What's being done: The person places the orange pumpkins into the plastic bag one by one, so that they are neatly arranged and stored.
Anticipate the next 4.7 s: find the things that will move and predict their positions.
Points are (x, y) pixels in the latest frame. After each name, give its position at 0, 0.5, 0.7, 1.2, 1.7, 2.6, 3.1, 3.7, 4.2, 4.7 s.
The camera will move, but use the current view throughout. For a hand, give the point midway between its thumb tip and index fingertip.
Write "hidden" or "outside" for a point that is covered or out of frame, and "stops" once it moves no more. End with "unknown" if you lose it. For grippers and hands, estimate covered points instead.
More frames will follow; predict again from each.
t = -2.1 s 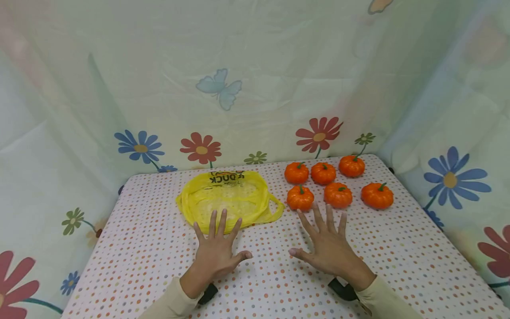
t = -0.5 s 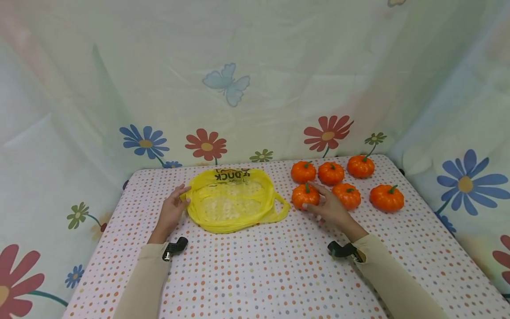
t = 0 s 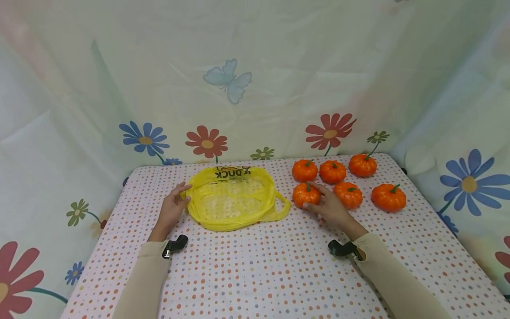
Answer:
small orange pumpkin: (306, 196) (306, 188) (295, 183) (240, 181) (214, 182) stops
right hand: (319, 193) (316, 187) (306, 181) (250, 178) (223, 179) (221, 182) (254, 173) (363, 181) (364, 187) (362, 189)

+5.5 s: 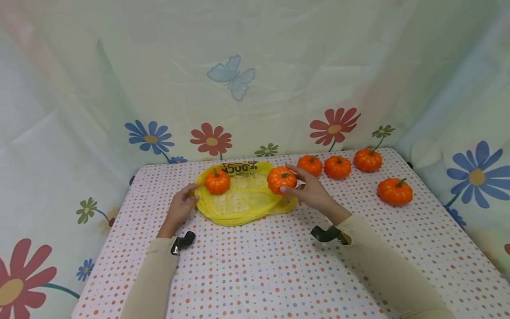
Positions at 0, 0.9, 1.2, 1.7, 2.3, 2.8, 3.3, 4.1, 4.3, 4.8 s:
small orange pumpkin: (281, 181) (242, 181) stops
small orange pumpkin: (310, 165) (310, 165) (310, 165) (310, 165) (310, 165) (310, 165) (310, 167) (301, 160) (285, 161) (269, 171)
right hand: (295, 177) (252, 177) (252, 176) (251, 175) (277, 162) (324, 158) (325, 163) (315, 158) (299, 158) (282, 169)

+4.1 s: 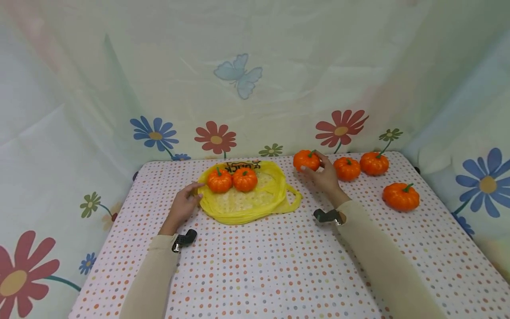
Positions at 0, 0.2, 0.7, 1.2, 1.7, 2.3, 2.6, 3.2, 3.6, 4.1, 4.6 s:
small orange pumpkin: (306, 161) (289, 162) (273, 171) (270, 177) stops
small orange pumpkin: (347, 168) (347, 168) (347, 168) (347, 168) (347, 168) (347, 168) (346, 168) (347, 168) (343, 166) (272, 174) (227, 196)
right hand: (320, 159) (304, 159) (287, 169) (282, 174) (283, 175) (351, 162) (366, 164) (363, 164) (360, 162) (288, 172) (240, 194)

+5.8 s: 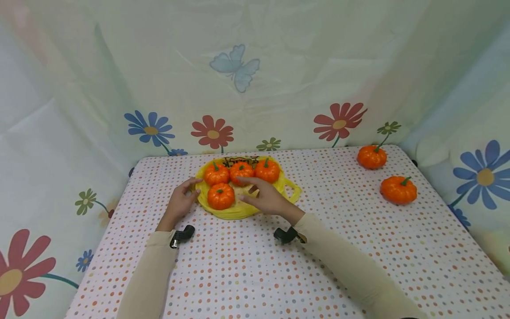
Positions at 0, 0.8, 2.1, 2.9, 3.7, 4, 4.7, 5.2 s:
small orange pumpkin: (398, 190) (398, 190) (392, 186) (285, 184) (247, 192) stops

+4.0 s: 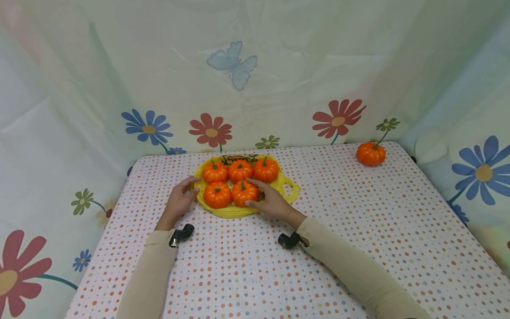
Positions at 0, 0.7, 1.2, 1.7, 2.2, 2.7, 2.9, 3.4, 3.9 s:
small orange pumpkin: (371, 153) (371, 153) (371, 153) (369, 153) (329, 148) (274, 181) (271, 187) stops
right hand: (257, 191) (301, 176) (395, 150) (386, 148) (345, 145) (288, 178) (285, 183) (289, 184) (324, 166)

